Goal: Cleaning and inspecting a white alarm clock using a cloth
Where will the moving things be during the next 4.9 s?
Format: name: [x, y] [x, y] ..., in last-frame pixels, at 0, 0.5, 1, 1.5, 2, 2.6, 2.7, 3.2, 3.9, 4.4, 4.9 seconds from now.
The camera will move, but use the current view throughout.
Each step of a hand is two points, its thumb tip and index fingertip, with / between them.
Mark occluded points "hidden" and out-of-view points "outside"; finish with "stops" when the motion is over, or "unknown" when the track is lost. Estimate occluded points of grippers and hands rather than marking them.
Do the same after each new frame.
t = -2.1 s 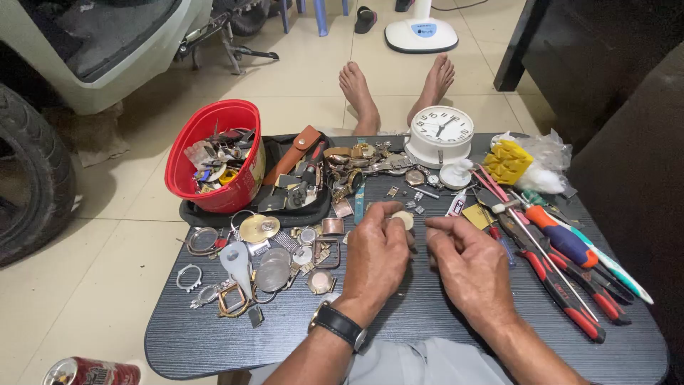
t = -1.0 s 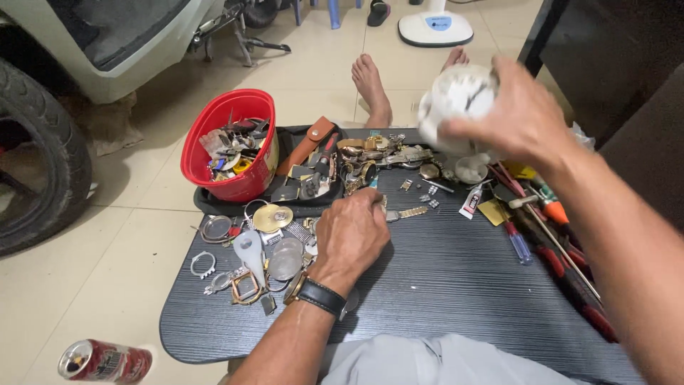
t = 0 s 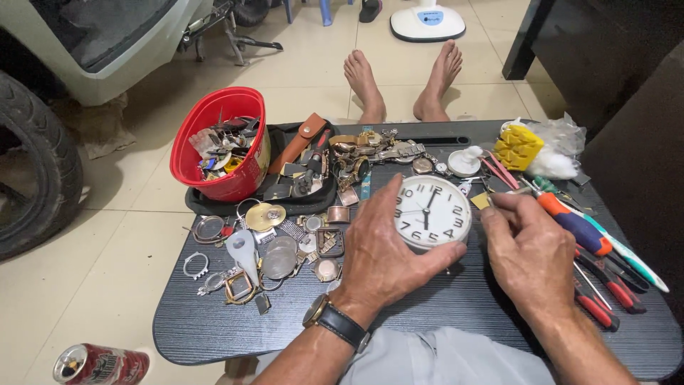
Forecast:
white alarm clock: [431, 214] [427, 215] [428, 219] [429, 220] [428, 217] [418, 220] [416, 216] [417, 217] [412, 208] [419, 203] [413, 201]
small dark cloth: hidden hidden hidden hidden [476, 199] [454, 191] [450, 190] [446, 184] [440, 174] [462, 182] [468, 201]
left hand: [458, 248]/[397, 179] [454, 248]/[398, 186] [456, 257]/[408, 192] [458, 257]/[409, 190] [443, 234]/[394, 186] [425, 228]/[395, 191] [419, 222]/[392, 189] [422, 222]/[393, 189] [428, 237]/[385, 175] [439, 237]/[388, 186] [415, 224]/[378, 198]
right hand: [490, 215]/[497, 205] [489, 215]/[492, 214] [491, 192]/[502, 186] [537, 173]/[541, 179] [483, 215]/[486, 196] [454, 223]/[452, 192] [440, 247]/[449, 199] [448, 231]/[453, 189] [450, 224]/[440, 182] [480, 185]/[471, 172] [482, 199]/[482, 190]

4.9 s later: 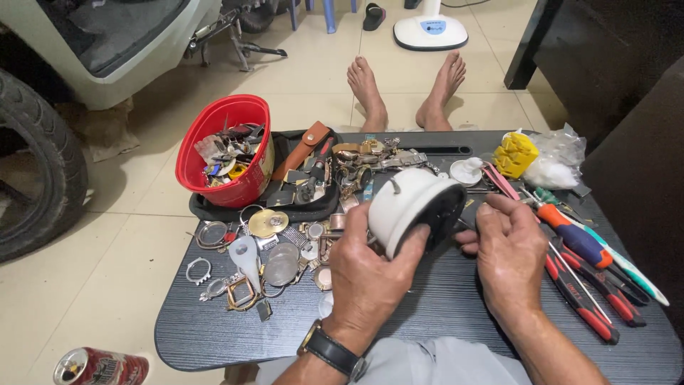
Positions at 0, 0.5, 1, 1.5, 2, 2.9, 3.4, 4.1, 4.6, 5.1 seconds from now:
small dark cloth: [471, 212] [463, 209] [447, 187] hidden hidden hidden hidden hidden hidden hidden
left hand: [418, 234]/[382, 208] [429, 252]/[387, 207] [425, 257]/[390, 213] [410, 245]/[388, 216] [424, 257]/[385, 213] stops
right hand: [485, 210]/[485, 201] [463, 212]/[453, 205] [470, 205]/[452, 186] [393, 228]/[399, 219] [435, 194]/[428, 193] [449, 192]/[439, 189] [427, 198]/[421, 181] [439, 193]/[427, 179] [450, 192]/[431, 183] [418, 215]/[416, 198]

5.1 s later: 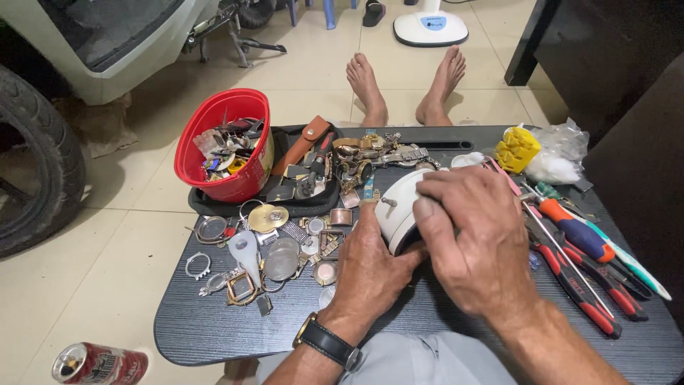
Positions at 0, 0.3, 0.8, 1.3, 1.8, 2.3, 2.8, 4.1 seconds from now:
white alarm clock: [415, 211] [417, 213] [416, 212] [416, 211] [416, 212] [418, 212] [416, 214] [435, 215]
left hand: [425, 249]/[389, 213] [429, 251]/[387, 207] [423, 253]/[391, 214] [415, 244]/[391, 217] [421, 250]/[394, 223] [433, 252]/[394, 215] [419, 247]/[389, 225] [457, 262]/[407, 176]
right hand: [421, 209]/[419, 192] [460, 202]/[454, 180] [424, 203]/[430, 180] [392, 235]/[397, 200] [413, 216]/[419, 182] [447, 181]/[444, 178] [399, 202]/[403, 186] [427, 204]/[444, 163]

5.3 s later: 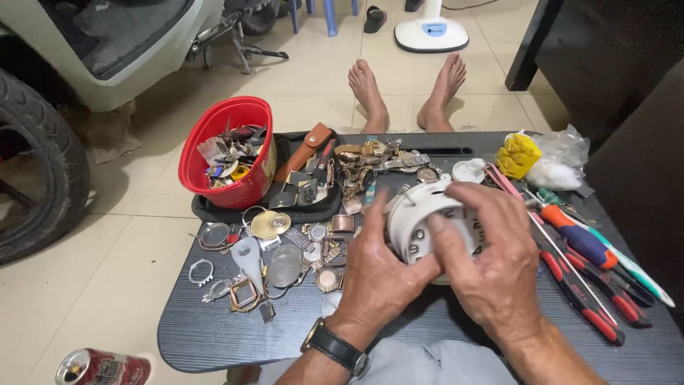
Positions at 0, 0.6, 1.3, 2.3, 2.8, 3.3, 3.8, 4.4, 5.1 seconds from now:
white alarm clock: [433, 227] [430, 236] [416, 225] [414, 225] [419, 225] [413, 225] [420, 224] stops
left hand: [447, 253]/[382, 187] [437, 263]/[408, 203] [423, 250]/[381, 194] [434, 253]/[384, 200] [418, 251]/[396, 198] [430, 256]/[379, 201] [431, 261]/[393, 200] stops
right hand: [436, 226]/[450, 193] [448, 228]/[458, 205] [426, 239]/[450, 190] [401, 265]/[407, 230] [410, 263]/[414, 232] [457, 234]/[453, 204] [441, 235]/[454, 196] [454, 216]/[457, 176] [471, 209]/[468, 189]

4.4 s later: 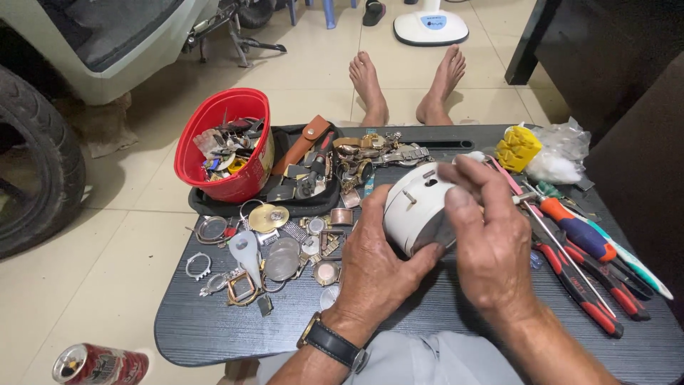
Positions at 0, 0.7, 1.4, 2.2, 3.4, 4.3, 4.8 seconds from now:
left hand: [435, 251]/[393, 186] [434, 251]/[392, 188] [436, 245]/[396, 188] [437, 252]/[394, 189] [431, 237]/[385, 194] [428, 251]/[394, 187] [432, 249]/[405, 207]
right hand: [458, 199]/[461, 159] [475, 192]/[471, 173] [443, 227]/[450, 184] [475, 195]/[470, 172] [474, 197]/[462, 192] [434, 223]/[450, 189] [432, 243]/[451, 192]

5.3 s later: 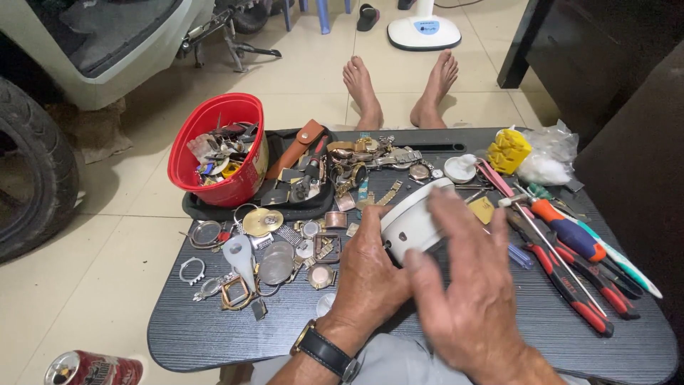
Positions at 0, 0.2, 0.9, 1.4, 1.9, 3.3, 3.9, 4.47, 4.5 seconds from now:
right hand: [415, 263]/[432, 201] [424, 244]/[453, 183] [436, 246]/[455, 200] [422, 252]/[457, 204] [429, 247]/[458, 196] [423, 271]/[449, 212] [389, 301]/[403, 234] [407, 282]/[418, 227] [415, 276]/[425, 224]

